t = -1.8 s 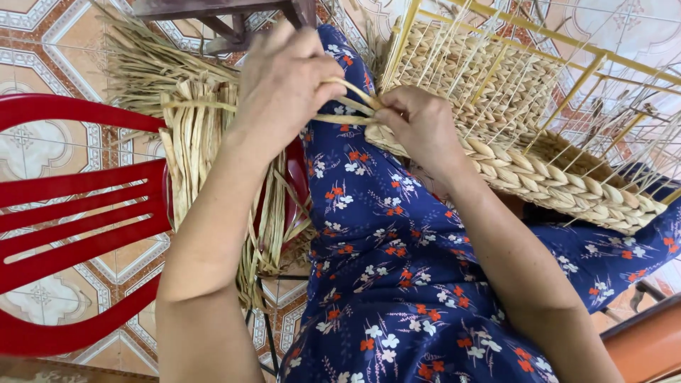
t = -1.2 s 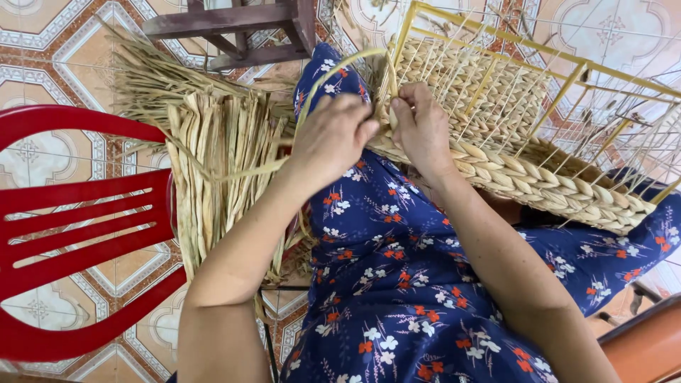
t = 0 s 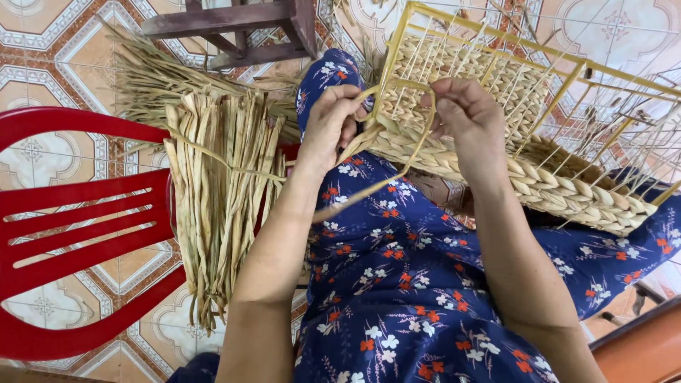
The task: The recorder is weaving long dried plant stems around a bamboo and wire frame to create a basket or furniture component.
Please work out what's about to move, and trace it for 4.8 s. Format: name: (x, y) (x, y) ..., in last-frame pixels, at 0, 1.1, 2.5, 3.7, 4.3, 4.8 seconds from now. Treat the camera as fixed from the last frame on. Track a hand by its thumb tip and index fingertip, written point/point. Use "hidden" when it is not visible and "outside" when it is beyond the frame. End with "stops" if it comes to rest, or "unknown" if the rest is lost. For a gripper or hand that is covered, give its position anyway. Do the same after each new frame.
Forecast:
long dried plant stem: (250, 172) (250, 172) (378, 75) (407, 167) (500, 262) (517, 253)
long dried plant stem: (420, 140) (308, 85) hidden hidden (398, 63) (484, 107)
left hand: (357, 102)/(358, 94) (361, 176)/(361, 162) (369, 102)/(375, 100) (387, 111)/(386, 102) (386, 112)/(383, 106) (389, 114)/(389, 106)
right hand: (444, 103)/(437, 89) (349, 120)/(370, 97) (409, 94)/(400, 74) (417, 196)/(408, 191) (429, 123)/(417, 114) (488, 111)/(491, 116)

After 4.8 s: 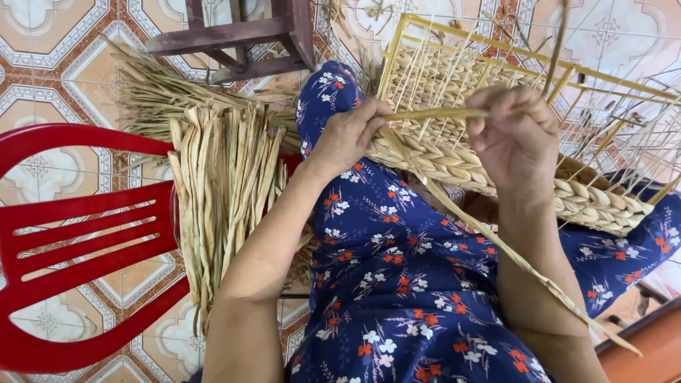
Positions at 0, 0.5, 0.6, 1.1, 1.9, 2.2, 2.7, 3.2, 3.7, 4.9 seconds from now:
long dried plant stem: (511, 253) (494, 249) (495, 246) (507, 253) (492, 243) (492, 243) (492, 243) (492, 243) hidden hidden
long dried plant stem: (468, 112) (476, 70) (479, 70) (523, 114) (450, 181) (450, 181) (450, 181) (450, 181) hidden hidden
wide dried plant stem: hidden hidden hidden hidden (237, 173) (263, 155) (501, 168) (501, 178) (502, 186) (448, 152)
left hand: (385, 119)/(385, 111) (385, 112)/(386, 112) (390, 113)/(391, 112) (392, 109)/(397, 113) (249, 154)/(239, 154) (264, 131)/(261, 130) (391, 119)/(392, 111) (399, 120)/(392, 115) (389, 132)/(382, 128) (413, 131)/(406, 128)
right hand: (481, 114)/(483, 120) (435, 105)/(428, 108) (443, 124)/(425, 126) (453, 154)/(462, 148) unknown

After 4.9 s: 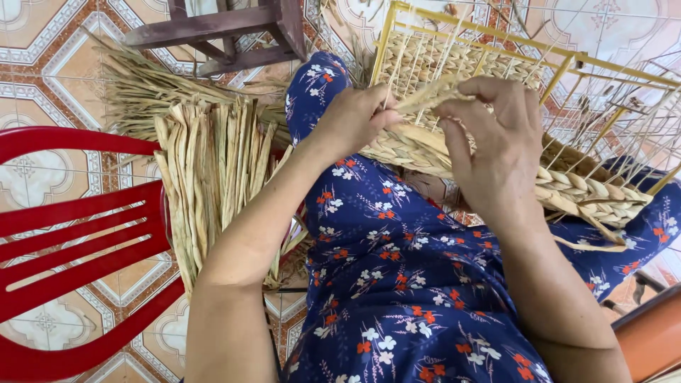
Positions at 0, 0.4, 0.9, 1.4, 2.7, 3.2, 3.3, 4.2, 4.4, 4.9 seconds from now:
wide dried plant stem: (436, 144) (471, 128) (510, 129) (510, 143) (516, 159) (515, 192) (527, 175) (513, 139) (527, 132) (494, 161)
left hand: (400, 123)/(393, 120) (387, 114)/(387, 106) (401, 122)/(404, 118) (394, 107)/(398, 90) (395, 107)/(392, 111) (399, 108)/(403, 109) (398, 115)/(406, 119) (412, 122)/(420, 112) (418, 120)/(423, 114) (419, 114)/(426, 117)
right hand: (445, 120)/(439, 112) (421, 101)/(412, 92) (433, 141)/(454, 111) (432, 167)/(447, 152) (442, 143)/(448, 143) (433, 164)/(433, 157) (445, 151)/(438, 145) (499, 107)/(491, 118) (480, 163)/(468, 163) (462, 151)/(470, 148)

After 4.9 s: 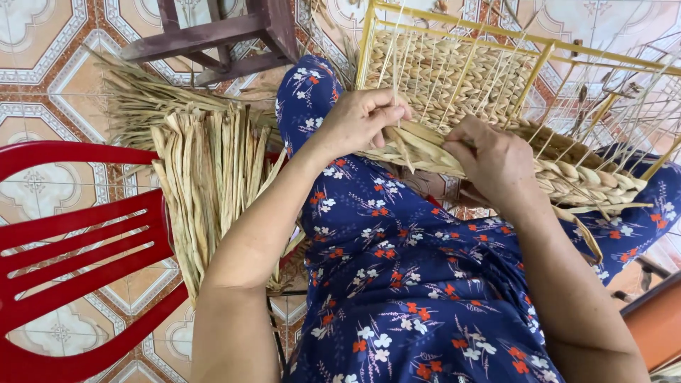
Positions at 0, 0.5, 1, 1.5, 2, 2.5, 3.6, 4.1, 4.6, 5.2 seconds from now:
wide dried plant stem: (479, 154) (500, 173) (448, 144) (505, 76) (477, 157) (496, 158) (485, 154) (498, 160) (520, 159) (533, 123)
left hand: (402, 113)/(409, 116) (411, 109)/(406, 104) (417, 132)/(407, 130) (409, 119)/(409, 114) (422, 134)/(429, 128) (423, 119)/(423, 108) (431, 137)/(424, 137) (429, 110)/(432, 110) (444, 116)/(441, 114) (447, 142)/(441, 141)
right hand: (447, 146)/(455, 143) (419, 153)/(427, 147) (447, 129)/(448, 120) (483, 96)/(478, 94) (442, 150)/(451, 133) (437, 178)/(445, 167) (534, 139)/(510, 121) (503, 162)/(516, 158) (444, 166)/(460, 157) (581, 131)/(587, 118)

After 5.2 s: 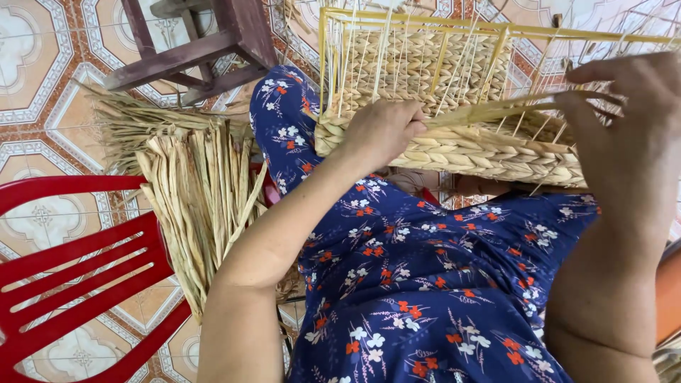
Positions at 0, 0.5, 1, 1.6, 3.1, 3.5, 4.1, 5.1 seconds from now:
woven basket with yellow frame: (470, 103) (472, 106) (472, 104) (475, 104) (476, 105) (478, 104) (478, 103) (487, 112)
wide dried plant stem: (505, 106) (497, 121) (479, 137) (506, 136) (510, 147) (505, 157) (516, 152) (547, 158)
left hand: (425, 134)/(420, 133) (405, 132)/(417, 119) (428, 135)/(427, 132) (423, 114)/(423, 109) (450, 133)/(459, 129) (447, 124)/(450, 132) (449, 132)/(446, 100) (462, 145)/(452, 132)
right hand: (550, 111)/(555, 97) (458, 97)/(457, 93) (472, 148)/(478, 126) (464, 174)/(477, 159) (500, 143)/(509, 129) (522, 172)/(540, 163) (527, 179)/(556, 158) (465, 118)/(470, 111)

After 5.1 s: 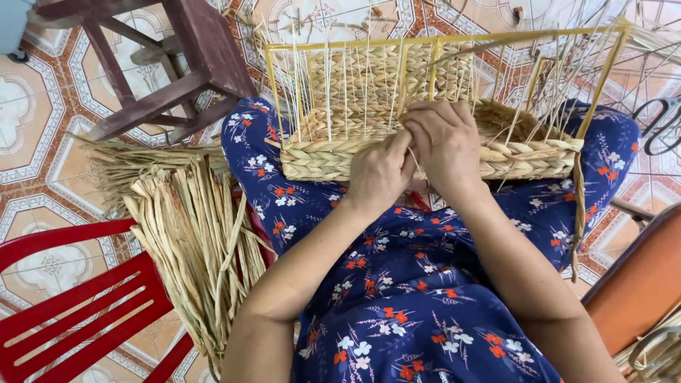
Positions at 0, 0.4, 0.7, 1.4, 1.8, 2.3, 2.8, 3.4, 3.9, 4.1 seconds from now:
woven basket with yellow frame: (436, 111) (437, 107) (435, 107) (428, 104) (430, 106) (426, 110) (427, 107) (423, 102) (424, 108) (423, 110)
wide dried plant stem: (500, 147) (475, 171) (467, 165) (483, 183) (523, 88) (515, 106) (516, 122) (505, 153) (512, 149) (486, 149)
left hand: (421, 145)/(409, 134) (419, 125)/(414, 131) (416, 130)/(419, 131) (402, 134)/(417, 121) (434, 134)/(428, 130) (432, 134)/(431, 129) (428, 136)/(435, 136) (433, 123)/(439, 126) (456, 150)/(459, 141) (454, 137)/(443, 138)
right hand: (415, 120)/(418, 112) (446, 110)/(450, 86) (456, 108)/(448, 103) (494, 193)/(497, 177) (487, 164)/(475, 147) (505, 113)/(495, 113) (513, 143)/(514, 109) (521, 163)/(541, 148) (503, 151)/(493, 140) (496, 141)/(488, 129)

